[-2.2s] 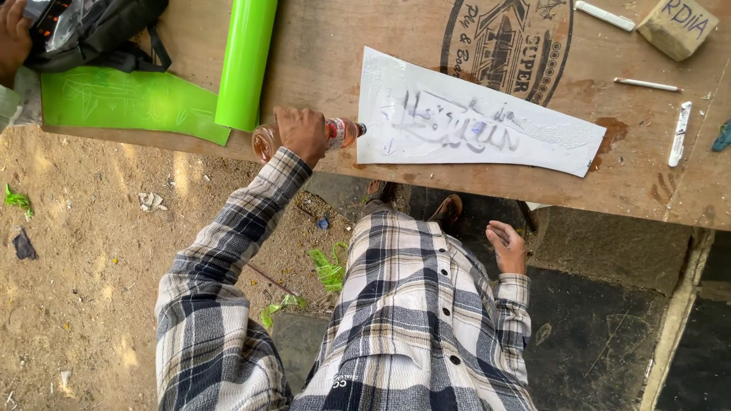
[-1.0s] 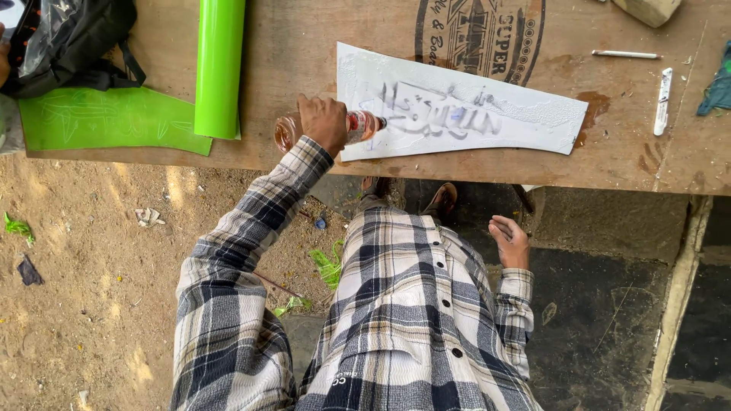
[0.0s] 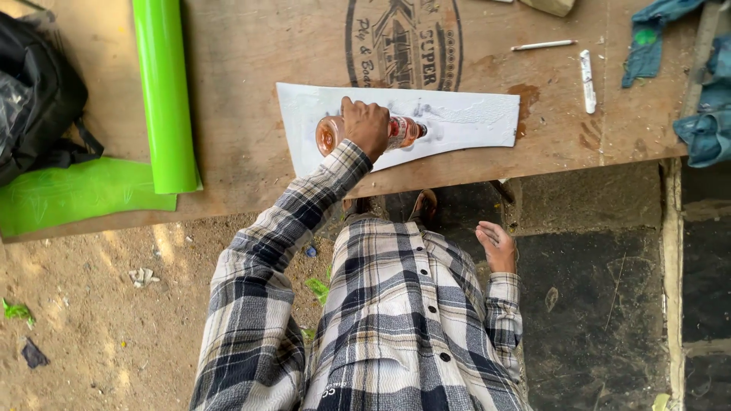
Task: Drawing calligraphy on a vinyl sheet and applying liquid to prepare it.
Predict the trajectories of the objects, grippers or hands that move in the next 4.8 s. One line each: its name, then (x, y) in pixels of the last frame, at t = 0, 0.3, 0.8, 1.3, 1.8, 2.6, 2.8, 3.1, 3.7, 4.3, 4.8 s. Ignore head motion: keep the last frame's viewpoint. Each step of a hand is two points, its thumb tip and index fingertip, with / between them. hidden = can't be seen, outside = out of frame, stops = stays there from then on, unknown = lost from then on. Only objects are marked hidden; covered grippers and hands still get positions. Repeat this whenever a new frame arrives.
plastic bottle of orange liquid: (369, 132) (394, 108) (415, 98) (365, 101) (412, 95) (406, 94) (401, 98) (437, 102) (377, 138) (391, 146) (349, 157)
left hand: (376, 131)/(372, 130) (400, 110)/(399, 105) (423, 89)/(415, 94) (374, 92)/(366, 99) (421, 91)/(415, 95) (418, 91)/(407, 92) (415, 91)/(405, 94) (449, 102)/(441, 96) (388, 155)/(383, 136) (404, 140)/(395, 141) (363, 151)/(358, 150)
right hand: (477, 230)/(482, 222) (493, 237)/(497, 229) (510, 237)/(515, 229) (509, 220)/(514, 213) (516, 235)/(520, 228) (524, 238)/(528, 231) (523, 239)/(527, 232) (526, 244)/(530, 237) (516, 228)/(517, 221) (479, 220)/(480, 211) (481, 227)/(482, 218)

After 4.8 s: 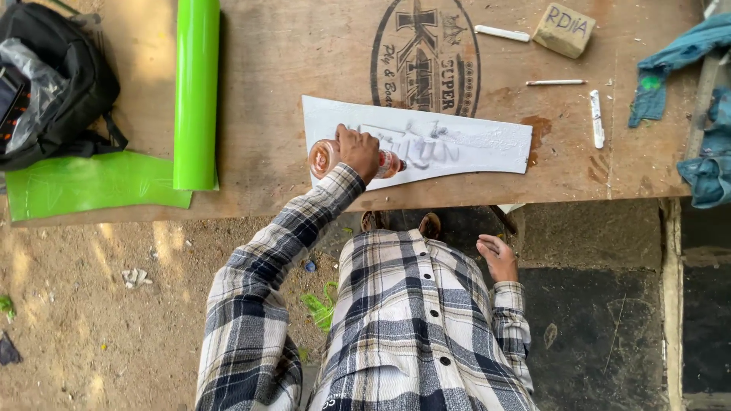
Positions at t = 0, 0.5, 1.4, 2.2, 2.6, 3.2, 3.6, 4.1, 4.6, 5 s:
plastic bottle of orange liquid: (356, 162) (310, 174) (275, 158) (283, 185) (289, 184) (288, 174) (267, 161) (263, 153) (334, 147) (367, 131)
left hand: (371, 157)/(365, 157) (318, 170)/(311, 173) (284, 151)/(281, 156) (287, 175)/(281, 183) (294, 174)/(287, 182) (293, 165)/(288, 174) (272, 157)/(269, 161) (269, 150)/(265, 151) (348, 138)/(343, 143) (378, 122)/(372, 130)

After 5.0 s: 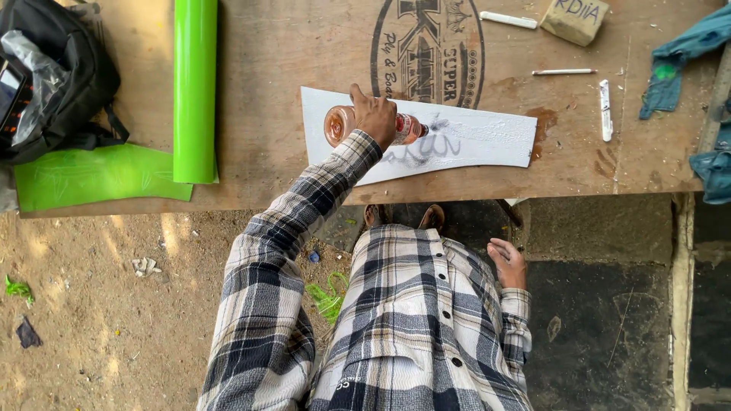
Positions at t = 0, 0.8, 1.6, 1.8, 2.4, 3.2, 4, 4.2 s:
plastic bottle of orange liquid: (375, 127) (362, 135) (371, 141) (378, 123) (368, 144) (348, 153) (282, 179) (287, 178)
left hand: (386, 118)/(380, 126) (375, 124)/(364, 133) (382, 129)/(374, 140) (394, 111)/(384, 120) (381, 133)/(370, 143) (354, 145)/(350, 149) (288, 172)/(282, 176) (293, 171)/(289, 176)

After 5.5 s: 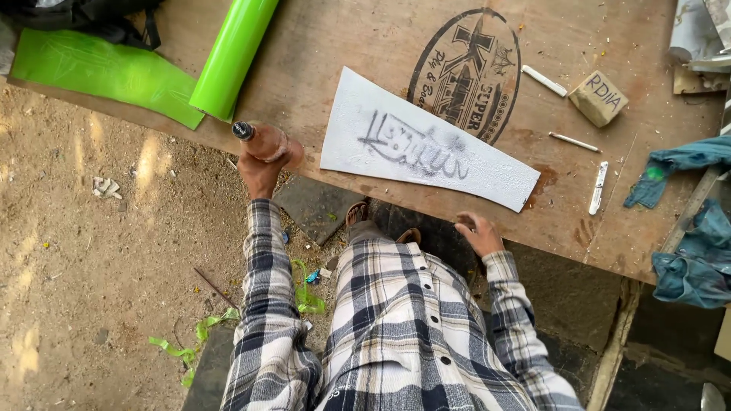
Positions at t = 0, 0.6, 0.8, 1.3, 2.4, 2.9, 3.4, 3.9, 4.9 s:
plastic bottle of orange liquid: (270, 144) (290, 112) (292, 116) (311, 115) (399, 167) (340, 111) (282, 91) (284, 96) (284, 96)
left hand: (289, 152)/(257, 132) (307, 121)/(277, 99) (310, 124)/(283, 101) (331, 135)/(308, 110) (403, 182)/(393, 156) (348, 132)/(346, 97) (303, 99)/(278, 78) (298, 117)/(263, 94) (274, 196)/(266, 192)
right hand: (457, 227)/(459, 217) (439, 229)/(444, 221) (444, 232)/(449, 224) (432, 231)/(437, 222) (444, 241)/(450, 232) (447, 242)/(453, 235) (456, 229)/(472, 214) (455, 192)/(484, 171) (458, 205)/(484, 187)

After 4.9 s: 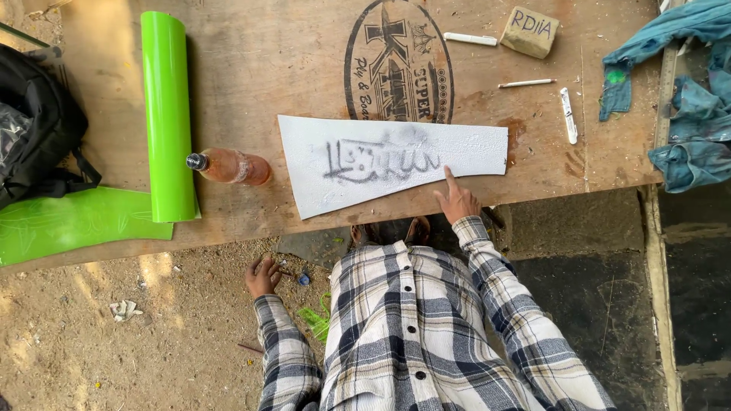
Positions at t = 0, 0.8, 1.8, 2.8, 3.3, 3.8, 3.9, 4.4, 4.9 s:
plastic bottle of orange liquid: (232, 167) (244, 164) (361, 32) (350, 50) stops
teal cloth rag: (694, 100) (694, 100) (694, 100) (669, 93) (613, 171) (501, 330) (493, 363) (423, 355) (421, 375)
left hand: (267, 257)/(259, 256) (265, 184)/(214, 176) (370, 52)/(352, 35) (285, 265)/(256, 283) (294, 345)/(287, 341) (512, 285)/(518, 244) (516, 311)/(526, 284) (401, 365)/(373, 339) outside/(421, 352)
right hand: (437, 188)/(453, 161) (466, 184)/(482, 171) (596, 242)/(587, 254) (693, 66)/(702, 77) unknown

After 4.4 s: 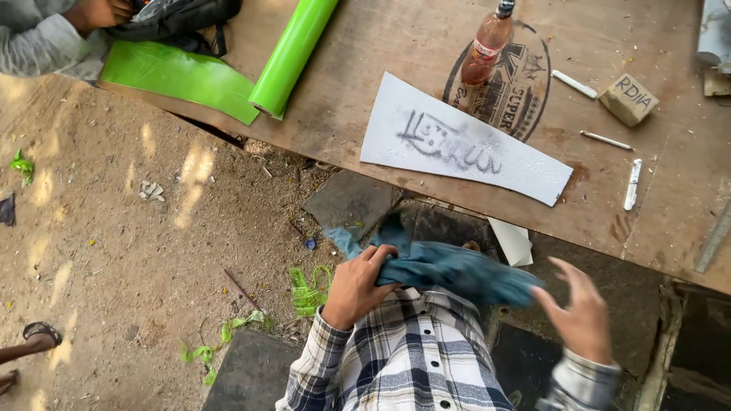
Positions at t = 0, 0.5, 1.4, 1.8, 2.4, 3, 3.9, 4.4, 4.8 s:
teal cloth rag: (440, 268) (433, 278) (564, 313) (555, 346) (563, 209) (545, 197) (534, 180) (511, 166) (485, 157)
left hand: (407, 285)/(396, 252) (440, 323)/(448, 252) (488, 291)/(502, 256) (459, 290)/(461, 258) (512, 253)/(508, 219) (497, 246)/(487, 220) (497, 234)/(495, 203) (476, 221)/(482, 189) (451, 214)/(456, 182)
right hand: (531, 295)/(552, 263) (441, 289)/(449, 269) (562, 332)/(563, 320) (538, 315)/(566, 294) (579, 217)/(574, 206) (547, 183)/(601, 177) (553, 181)/(564, 156) (533, 168)/(540, 144) (505, 158)/(510, 132)

